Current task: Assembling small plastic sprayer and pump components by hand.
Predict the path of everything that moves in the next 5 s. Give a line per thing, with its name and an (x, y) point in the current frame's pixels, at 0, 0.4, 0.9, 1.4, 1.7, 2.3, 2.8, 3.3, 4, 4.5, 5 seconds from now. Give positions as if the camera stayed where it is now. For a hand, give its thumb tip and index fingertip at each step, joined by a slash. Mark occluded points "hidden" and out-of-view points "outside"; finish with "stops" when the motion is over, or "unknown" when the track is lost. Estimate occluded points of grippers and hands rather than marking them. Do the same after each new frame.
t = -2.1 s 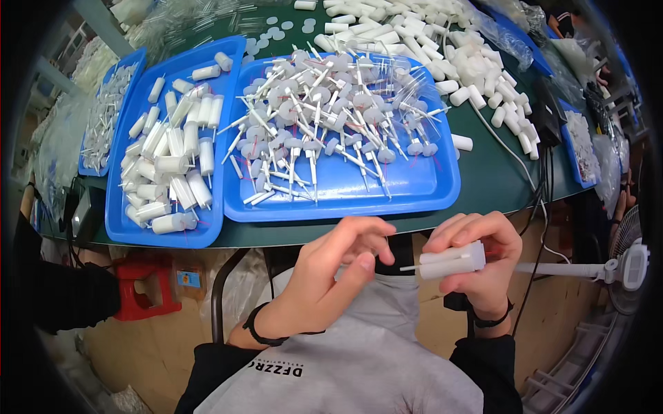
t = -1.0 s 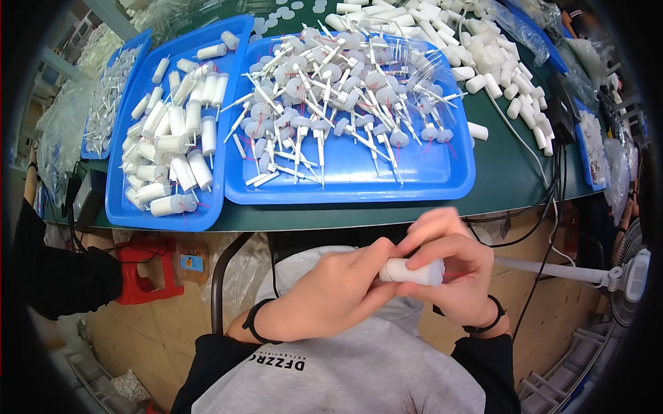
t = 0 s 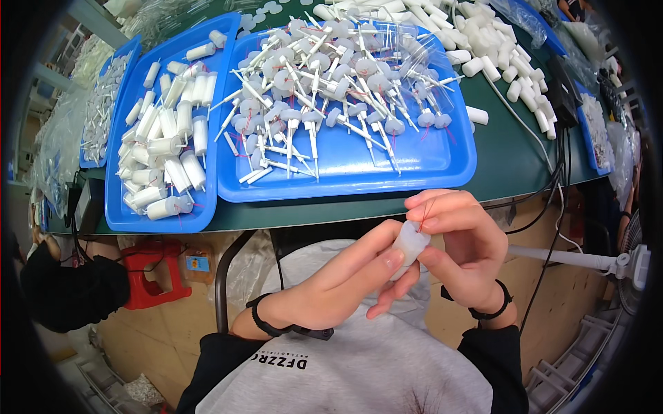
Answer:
white foam cylinder with capped stem: (408, 246) (395, 247) (366, 266) (356, 240) (348, 238) (346, 227) (347, 232) (341, 234) (339, 233) (324, 284) (327, 320)
clear plastic tube: (403, 259) (391, 255) (364, 272) (356, 243) (347, 241) (346, 229) (347, 235) (341, 237) (340, 235) (323, 291) (326, 326)
left hand: (396, 249)/(422, 249) (394, 252)/(416, 248) (363, 253)/(390, 257) (368, 247)/(373, 254) (359, 242)/(365, 255) (359, 237)/(364, 259) (364, 236)/(368, 248) (342, 243)/(363, 243) (353, 238)/(369, 243) (332, 281)/(385, 275) (311, 306)/(361, 339)
right hand: (414, 253)/(421, 226) (401, 259)/(413, 247) (382, 279)/(389, 258) (342, 292)/(345, 251) (320, 268)/(322, 254) (321, 244)/(312, 250) (320, 258)/(328, 244) (326, 269)/(329, 247) (330, 250)/(334, 251) (334, 348)/(341, 247) (342, 338)/(355, 291)

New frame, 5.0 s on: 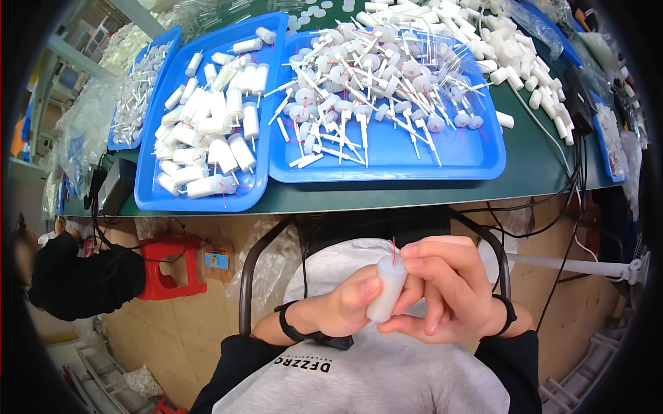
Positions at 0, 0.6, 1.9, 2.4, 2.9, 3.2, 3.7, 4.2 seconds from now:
white foam cylinder with capped stem: (386, 289) (165, 133) stops
clear plastic tube: (384, 295) (165, 133) stops
left hand: (369, 277)/(405, 320) (172, 157)/(234, 125) (399, 154)/(383, 116) (398, 159)/(376, 109) (395, 165)/(383, 124) (394, 163)/(383, 128) (390, 162)/(388, 131) (451, 225)/(434, 162)
right hand: (384, 322)/(410, 263) (428, 242)/(429, 231) (436, 83)/(416, 68) (428, 71)/(423, 59) (511, 47)/(512, 44) (502, 58)/(503, 55) (518, 51)/(518, 45) (467, 191)/(463, 164)

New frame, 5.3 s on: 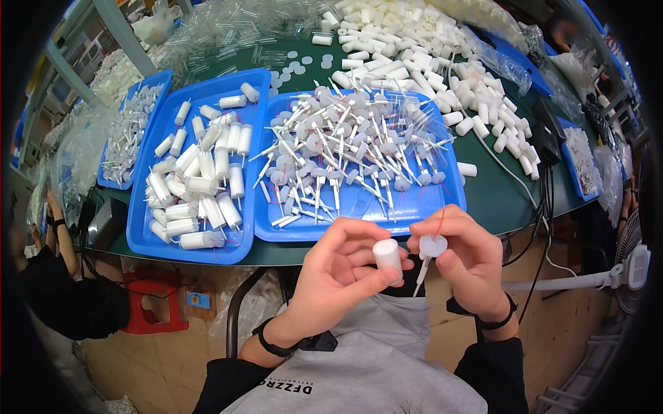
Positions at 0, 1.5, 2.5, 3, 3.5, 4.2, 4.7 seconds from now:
white stem with grey disc: (430, 252) (408, 254) (401, 246) (400, 252) (429, 267) (481, 263) (471, 271)
white foam cylinder: (387, 260) (389, 246) (396, 261) (396, 268) (420, 273) (461, 262) (448, 270)
clear plastic tube: hidden hidden hidden hidden hidden (402, 259) (407, 271)
left hand: (393, 273)/(386, 230) (392, 261)/(392, 218) (397, 274)/(398, 232) (394, 269)/(379, 248) (402, 280)/(399, 266) (402, 268)/(418, 228) (404, 285)/(415, 256)
right hand: (428, 261)/(415, 231) (401, 262)/(419, 241) (402, 254)/(412, 234) (408, 269)/(407, 247) (402, 301)/(401, 251) (436, 284)/(459, 252) (420, 292)/(440, 260)

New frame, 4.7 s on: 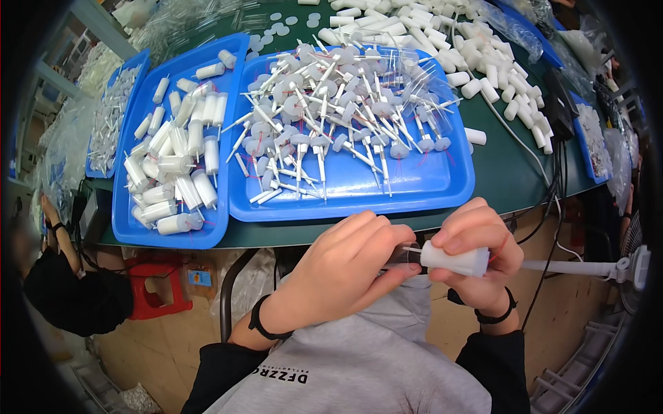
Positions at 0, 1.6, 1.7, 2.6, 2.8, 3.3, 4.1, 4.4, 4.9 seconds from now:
white stem with grey disc: (479, 262) (449, 256) (452, 250) (411, 261) (400, 261) (380, 259) (354, 256) (348, 251) (352, 251)
white foam cylinder: (452, 259) (428, 264) (433, 260) (407, 268) (399, 278) (382, 297) (351, 267) (348, 260) (351, 253)
clear plastic tube: (404, 256) (402, 273) (412, 269) (401, 275) (395, 282) (382, 297) (351, 269) (348, 262) (351, 254)
left hand: (401, 270)/(414, 238) (420, 287)/(412, 258) (421, 287)/(416, 256) (406, 274)/(432, 244) (395, 261)/(422, 247) (383, 264)/(412, 247) (357, 270)/(365, 263) (356, 262)/(365, 273) (363, 252)/(375, 267)
right hand: (418, 282)/(442, 247) (426, 290)/(427, 250) (427, 283)/(430, 238) (411, 273)/(424, 258) (395, 287)/(407, 266) (391, 293)/(398, 272) (365, 286)/(363, 277) (355, 282)/(354, 276) (353, 265)/(348, 260)

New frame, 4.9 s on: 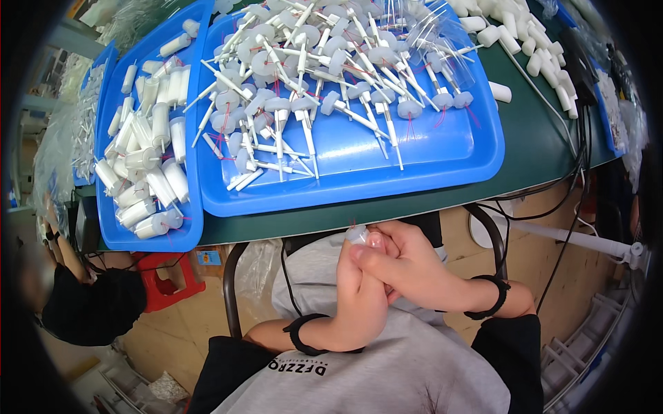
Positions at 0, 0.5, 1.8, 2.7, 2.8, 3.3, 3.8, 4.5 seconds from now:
white stem with grey disc: (356, 234) (351, 229) (351, 236) (379, 282) (377, 269) hidden hidden hidden
white foam cylinder: (356, 238) (350, 233) (352, 239) (377, 296) (377, 282) (267, 241) (171, 191) (171, 191)
clear plastic tube: (356, 239) (350, 235) (352, 241) (377, 298) (377, 284) (267, 242) (171, 191) (171, 191)
left hand: (370, 236)/(386, 252) (363, 241)/(372, 254) (386, 243)/(382, 257) (399, 317)/(416, 292) (390, 304)/(400, 272) (103, 224)/(156, 165) (320, 234)/(348, 218) (371, 246)/(363, 200)
right hand: (359, 253)/(354, 244) (336, 241)/(333, 240) (355, 287)/(351, 247) (367, 333)/(385, 285) (374, 326)/(393, 261) (404, 270)/(410, 248) (533, 80)/(537, 69) (403, 263)/(411, 232)

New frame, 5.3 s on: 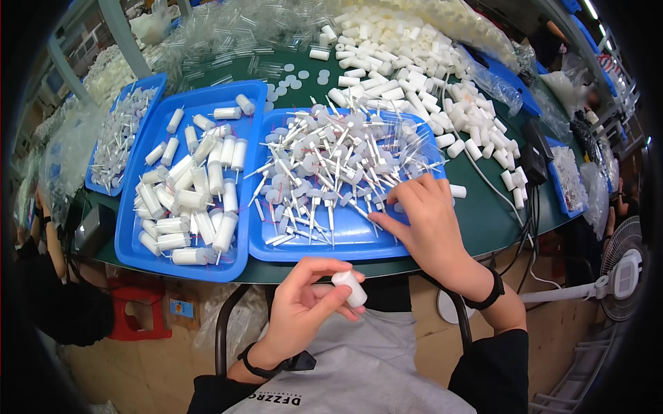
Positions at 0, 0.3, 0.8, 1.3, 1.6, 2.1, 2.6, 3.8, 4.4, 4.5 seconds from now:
white foam cylinder: (349, 288) (345, 286) (365, 295) (373, 288) (380, 288) (393, 303) (388, 305) (425, 192) (419, 316) (431, 311)
white stem with grey disc: hidden (401, 198) (414, 282) (405, 298) (395, 302) (398, 291) (392, 295) (430, 187) (439, 316) (455, 309)
clear plastic tube: hidden hidden hidden hidden hidden hidden hidden hidden (358, 275) (372, 287)
left hand: (344, 291)/(344, 268) (338, 285)/(341, 262) (367, 304)/(369, 268) (377, 299)/(378, 263) (380, 301)/(383, 267) (390, 314)/(396, 280) (387, 311)/(383, 277) (365, 295)/(377, 283) (365, 296)/(370, 255) (366, 303)/(375, 259)
right hand: (384, 219)/(391, 198) (405, 212)/(400, 190) (410, 293)/(414, 263) (399, 315)/(405, 287) (394, 312)/(404, 285) (390, 304)/(400, 278) (399, 299)/(400, 288) (427, 201)/(436, 182) (397, 343)/(408, 306) (415, 339)/(437, 297)

